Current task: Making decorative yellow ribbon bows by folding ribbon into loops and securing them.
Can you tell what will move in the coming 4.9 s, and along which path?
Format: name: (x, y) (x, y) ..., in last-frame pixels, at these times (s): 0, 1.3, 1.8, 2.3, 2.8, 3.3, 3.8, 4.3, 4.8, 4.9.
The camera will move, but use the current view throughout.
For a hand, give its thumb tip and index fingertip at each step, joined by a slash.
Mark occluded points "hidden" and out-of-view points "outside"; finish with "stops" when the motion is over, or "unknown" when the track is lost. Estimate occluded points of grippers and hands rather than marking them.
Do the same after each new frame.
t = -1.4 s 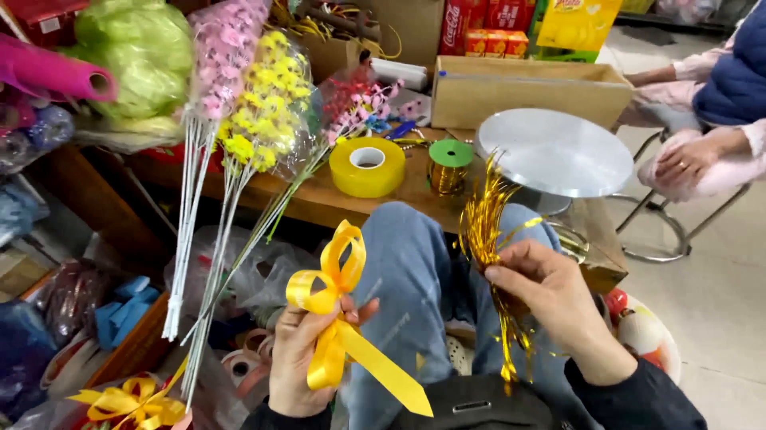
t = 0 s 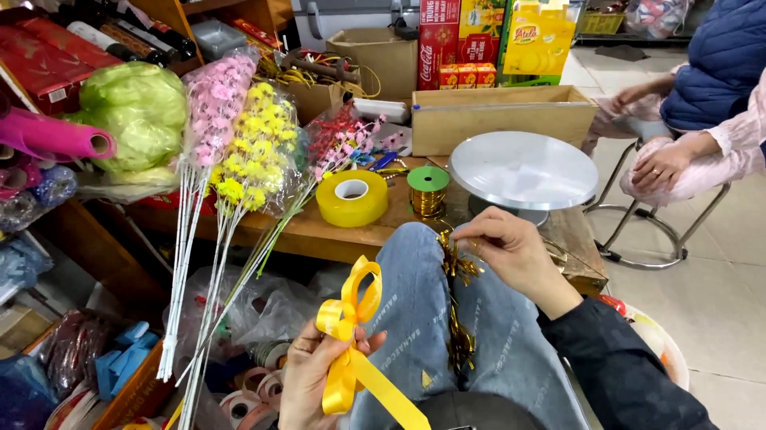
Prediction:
yellow ribbon bow: (348, 328) (307, 362) (340, 363) (329, 367) (335, 367) (334, 366) (339, 367) (349, 369) (370, 371) (373, 363)
bundle of gold twist ties: (456, 287) (421, 291) stops
single gold twist tie: hidden (390, 327) (394, 328) (347, 354) (354, 353) (351, 351) (355, 355) (363, 362) (369, 356) (370, 354)
left hand: (346, 334)/(345, 317) (299, 353)/(297, 355) (333, 365)/(327, 368) (324, 368)/(322, 364) (327, 368)/(329, 365) (330, 365)/(328, 356) (335, 366)/(341, 359) (343, 371)/(341, 364) (363, 367)/(359, 362) (357, 366)/(361, 360)
right hand: (462, 242)/(452, 235) (421, 295)/(435, 296) (417, 316)/(426, 323) (401, 337)/(396, 334) (399, 336)/(391, 333) (402, 338)/(392, 334) (407, 342)/(398, 331) (393, 375)/(381, 363) (363, 389)/(344, 371) (358, 390)/(335, 366)

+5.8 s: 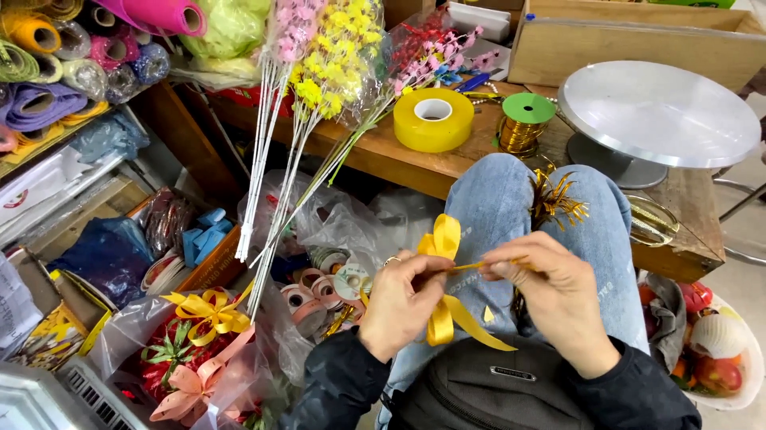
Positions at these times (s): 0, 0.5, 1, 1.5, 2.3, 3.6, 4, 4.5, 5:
yellow ribbon bow: (443, 277) (457, 283) (471, 309) (483, 273) (494, 284) (469, 260) (487, 287) (464, 241) (482, 279)
single gold twist tie: (461, 268) (480, 259) (493, 244) (507, 228) hidden (495, 241) (497, 226) (499, 209) (503, 213)
left hand: (441, 276)/(454, 265) (466, 277)/(470, 264) (475, 305)/(483, 296) (486, 274)/(492, 259) (493, 275)/(504, 256) (458, 257)/(460, 242) (477, 286)/(481, 272) (456, 248)/(454, 231) (460, 268)/(461, 248)
right hand: (493, 265)/(485, 261) (488, 279)/(482, 264) (492, 304)/(487, 307) (495, 239)/(493, 247) (508, 254)/(489, 251) (512, 272)/(506, 241) (525, 251)/(521, 258) (530, 251)/(550, 202) (499, 254)/(497, 234)

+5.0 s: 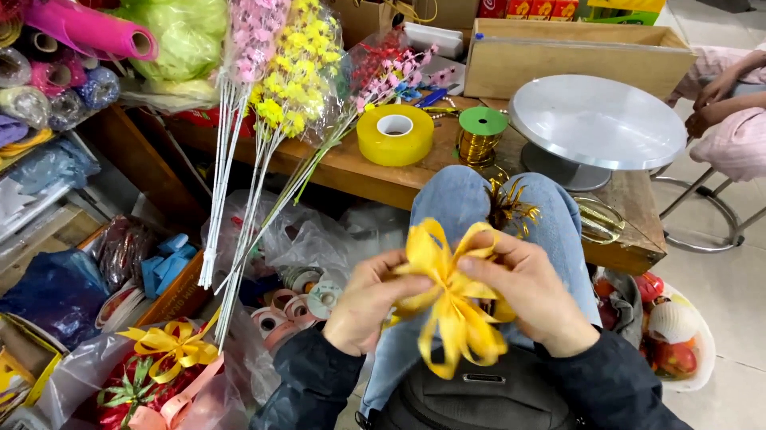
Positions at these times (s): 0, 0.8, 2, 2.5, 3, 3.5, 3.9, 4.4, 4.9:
yellow ribbon bow: (449, 289) (425, 259) (453, 298) (457, 288) (464, 289) (429, 278) (426, 274) (440, 287) (480, 242)
single gold twist tie: (464, 224) (471, 231) hidden (520, 246) (529, 254) (490, 240) (462, 230) (496, 249) (554, 213)
left hand: (427, 280)/(428, 260) (415, 257)/(414, 240) (422, 268)/(421, 259) (447, 289)/(422, 248) (453, 294)/(443, 287) (436, 291)/(436, 268) (428, 286)/(426, 264) (443, 300)/(440, 287) (393, 296)/(399, 273)
right hand: (463, 264)/(461, 244) (481, 257)/(487, 213) (450, 265)/(451, 255) (465, 250)/(472, 254) (462, 254)/(470, 261) (457, 284)/(454, 244) (469, 281)/(463, 242) (460, 261)/(461, 262) (533, 208)/(524, 224)

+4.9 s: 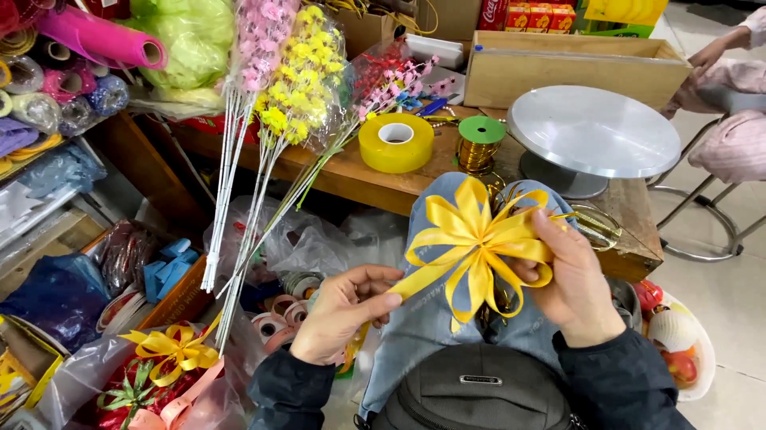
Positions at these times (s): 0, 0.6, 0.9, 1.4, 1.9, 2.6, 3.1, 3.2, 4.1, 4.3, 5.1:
yellow ribbon bow: (481, 246) (394, 256) (374, 221) (336, 213) (369, 221) (408, 224) (408, 218) (410, 217) (411, 212) (408, 213) (425, 329)
single gold twist tie: (553, 217) (420, 249) (357, 265) (357, 270) (370, 287) (362, 301) (385, 305) (387, 307) (386, 302) (382, 306) (341, 358)
gold-handled scissors: (594, 226) (594, 226) (594, 226) (592, 220) (696, 247) (471, 297) (489, 297) (492, 296) (485, 296) (478, 294) (505, 357)
left hand: (396, 298)/(402, 276) (365, 253)/(380, 224) (340, 192)/(348, 159) (338, 177)/(339, 159) (387, 216)/(380, 158) (407, 227)/(397, 148) (421, 234)/(413, 156) (425, 237)/(419, 159) (427, 236)/(422, 158) (423, 237)/(423, 158) (393, 338)/(492, 305)
right hand: (533, 213)/(525, 229) (557, 193)/(552, 166) (593, 209)/(593, 199) (585, 243)/(597, 232) (644, 265)/(630, 274) (508, 331)/(453, 305) (512, 336)/(456, 308) (510, 333)/(456, 306) (487, 314)/(473, 323) (490, 316)/(478, 327) (571, 326)/(570, 354)

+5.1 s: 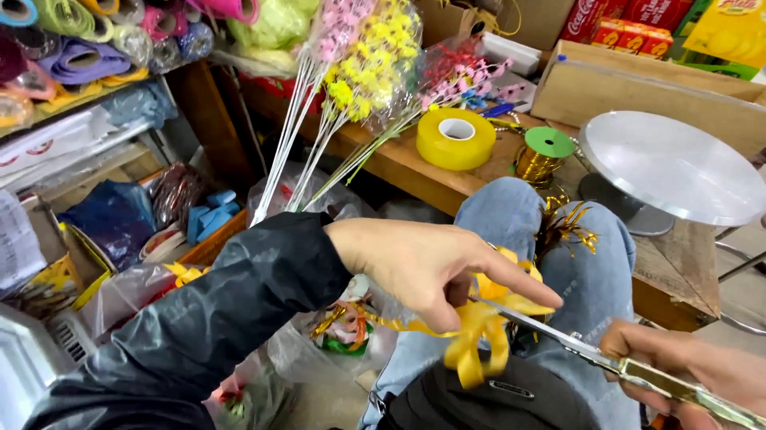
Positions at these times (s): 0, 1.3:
right hand: (617, 355)/(608, 383) (651, 412)/(655, 388)

